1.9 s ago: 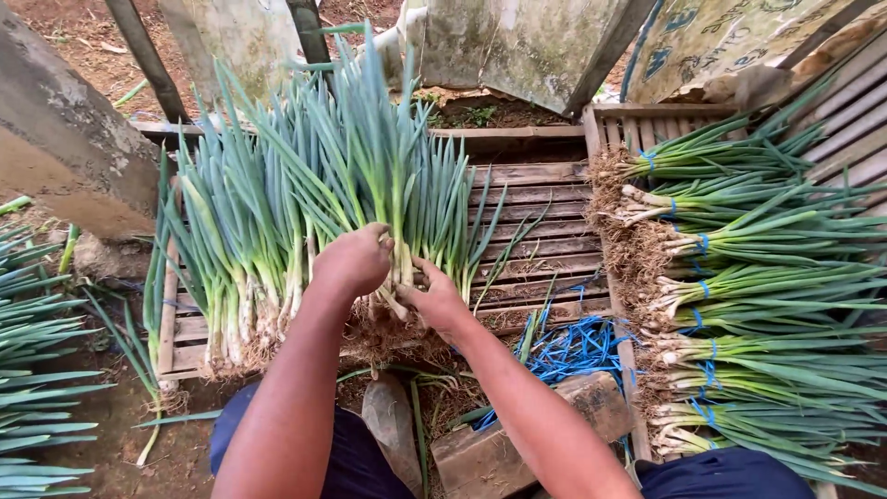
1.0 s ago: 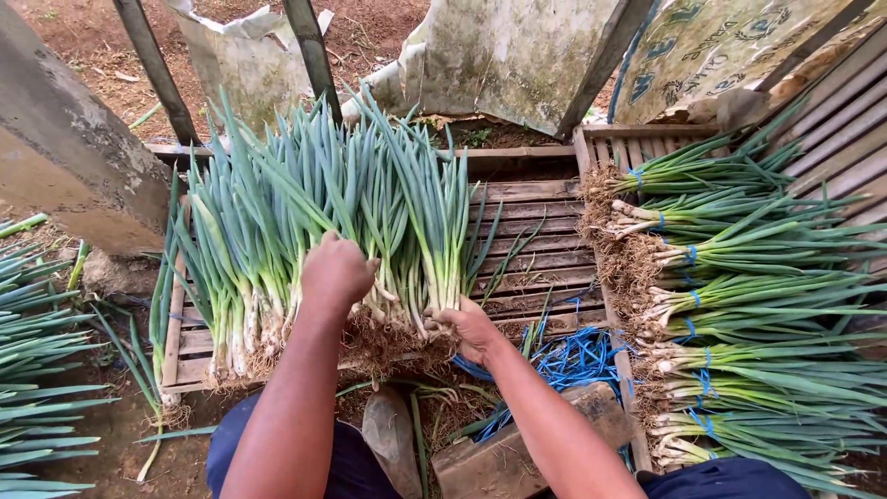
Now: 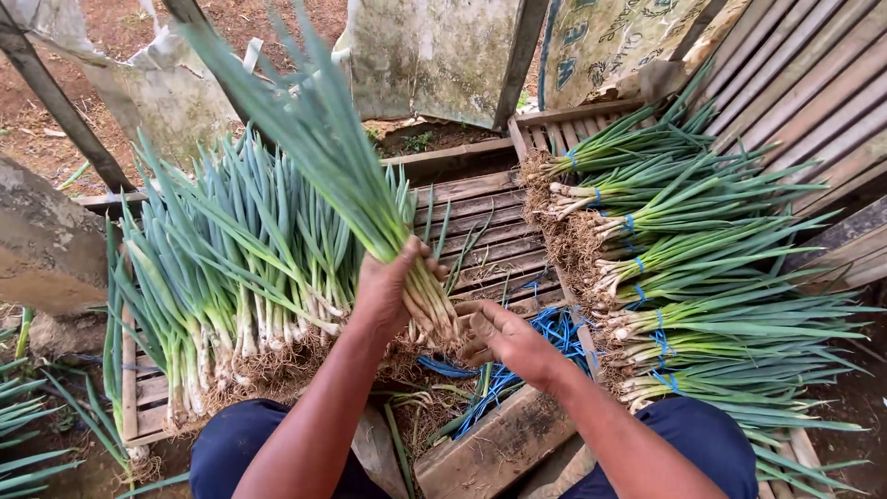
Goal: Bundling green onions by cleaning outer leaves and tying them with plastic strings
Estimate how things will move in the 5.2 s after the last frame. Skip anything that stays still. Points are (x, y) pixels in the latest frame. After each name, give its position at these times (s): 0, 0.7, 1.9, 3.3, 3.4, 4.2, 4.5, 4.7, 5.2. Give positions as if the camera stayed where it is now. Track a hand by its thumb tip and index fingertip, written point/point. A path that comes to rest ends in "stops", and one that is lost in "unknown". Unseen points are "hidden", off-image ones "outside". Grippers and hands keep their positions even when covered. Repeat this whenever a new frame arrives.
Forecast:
bunch of green onions: (363, 201) (296, 192) (430, 229) (379, 215) (337, 200) (395, 236) (419, 228) (414, 230) (380, 234)
left hand: (417, 238)/(407, 240) (347, 213)/(349, 213) (437, 266)/(442, 270) (418, 263)/(408, 258) (385, 244)/(375, 244) (443, 284)/(435, 278) (452, 296)/(450, 285) (451, 279)/(452, 281) (435, 279)/(436, 277)
right hand: (474, 314)/(454, 313) (445, 410)/(445, 433) (446, 345)/(450, 318) (476, 312)/(472, 309) (491, 307)/(485, 304) (453, 335)/(471, 308) (444, 346)/(443, 330) (448, 346)/(462, 329) (447, 354)/(441, 312)

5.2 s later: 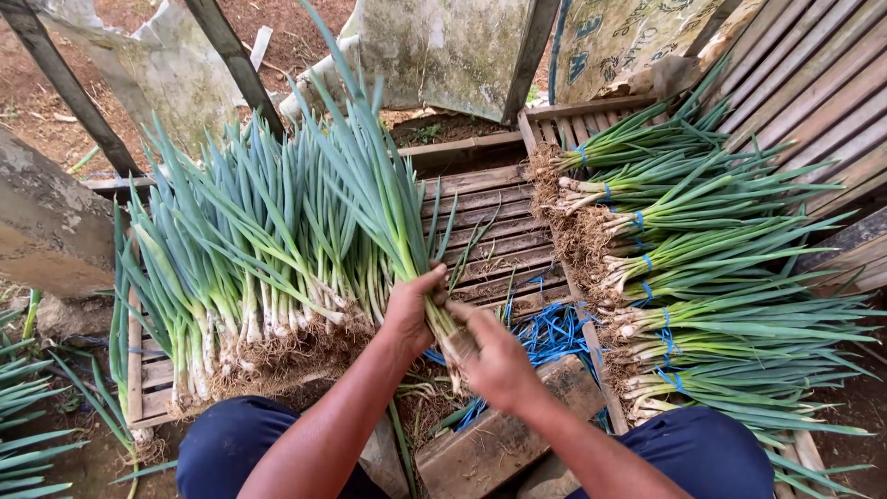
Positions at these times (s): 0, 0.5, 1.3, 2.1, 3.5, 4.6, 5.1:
bunch of green onions: (388, 222) (379, 203) (360, 223) (232, 171) (374, 202) (344, 178) (322, 176)
thin green onion stalks: hidden hidden hidden (413, 265) (470, 231) (536, 158) hidden
left hand: (443, 269)/(443, 267) (430, 248)/(433, 236) (447, 261)/(442, 251) (299, 204)/(290, 219) (430, 240)/(418, 254) (405, 237)/(403, 241) (418, 221)/(401, 211)
right hand: (454, 344)/(448, 302) (445, 339)/(450, 301) (540, 312)/(496, 294) (420, 332)/(421, 323) (471, 284)/(463, 299) (519, 278)/(515, 267) (458, 282)/(452, 279)

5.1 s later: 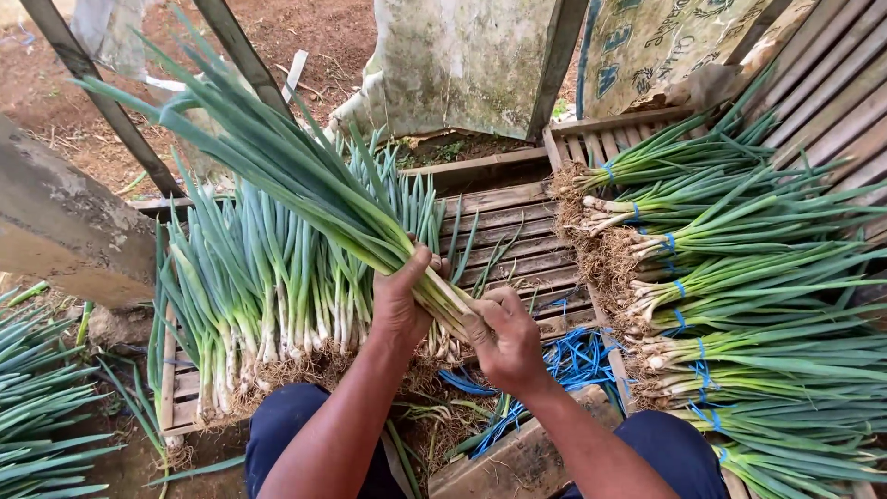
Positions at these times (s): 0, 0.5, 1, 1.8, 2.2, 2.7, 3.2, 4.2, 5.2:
bunch of green onions: (333, 208) (340, 194) (318, 214) (299, 217) (244, 210) (210, 202) (281, 199) (348, 202) (315, 215)
single green onion: hidden hidden hidden hidden hidden (410, 266) (464, 208) hidden hidden
left hand: (426, 252)/(412, 240) (424, 251)/(412, 238) (414, 254)/(410, 247) (406, 262)/(407, 248) (346, 246)/(337, 242) (300, 235)/(295, 238) (358, 240)/(357, 252) (439, 272)/(430, 256) (395, 250)/(392, 259)
right hand: (465, 315)/(460, 310) (465, 326)/(458, 320) (441, 356)/(448, 303) (449, 347)/(445, 297) (437, 342)/(442, 316) (422, 327)/(422, 321) (478, 291)/(477, 276) (456, 342)/(448, 322) (550, 296)/(550, 313)

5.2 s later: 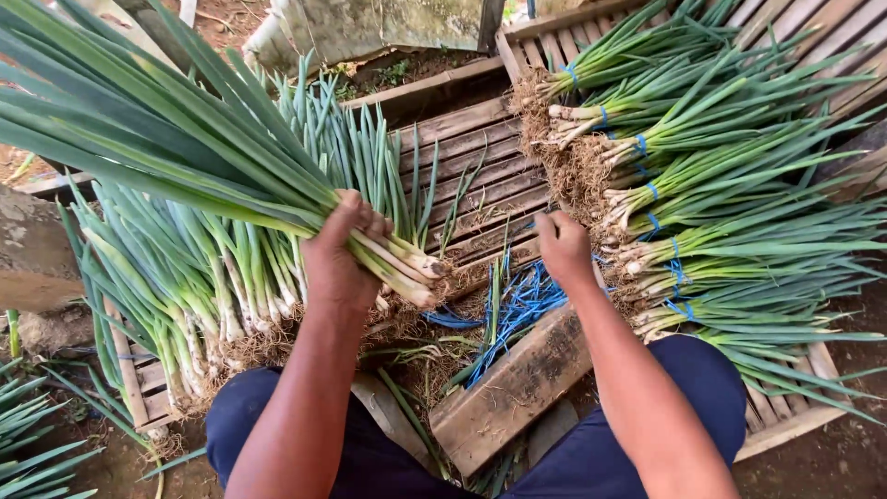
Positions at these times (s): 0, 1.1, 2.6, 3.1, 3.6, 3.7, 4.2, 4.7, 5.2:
bunch of green onions: (243, 166) (306, 160) (369, 191) (373, 193) (365, 197) (369, 199) (363, 192) (440, 183) (423, 198)
blue plastic string: hidden (534, 246) (513, 215) (486, 244) (471, 223) (479, 226) (498, 232) (508, 273) (512, 265)
left hand: (352, 194)/(351, 206) (410, 209)/(405, 209) (407, 230)/(425, 237) (410, 234)/(421, 245) (402, 231)/(414, 240) (405, 234)/(419, 244) (439, 234)/(429, 235) (507, 272)/(494, 238) (478, 270)/(482, 277)
right hand: (528, 219)/(529, 237) (536, 218)/(535, 224) (547, 257)/(553, 260) (478, 297)/(471, 308) (473, 307)/(472, 282) (468, 300)/(468, 272) (553, 264)/(540, 273) (523, 292)/(520, 294) (545, 265)/(562, 298)

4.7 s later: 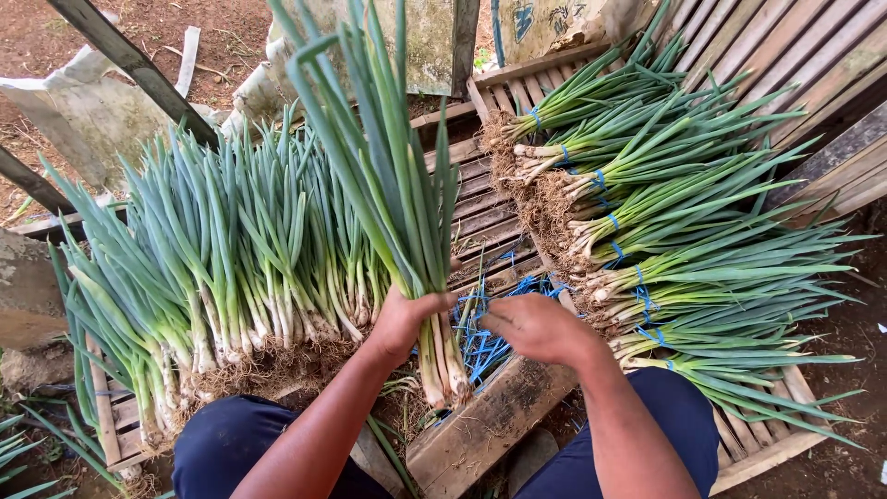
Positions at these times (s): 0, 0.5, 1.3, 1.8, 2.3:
bunch of green onions: (402, 215) (393, 230) (388, 222) (416, 230) (392, 229)
left hand: (464, 297)/(456, 266) (444, 297)/(451, 304) (457, 298)/(451, 266) (459, 319)/(453, 306) (450, 300)/(442, 295)
right hand: (482, 316)/(484, 319) (500, 290)/(518, 321) (506, 290)/(514, 315) (478, 304)/(495, 328) (497, 294)/(509, 326)

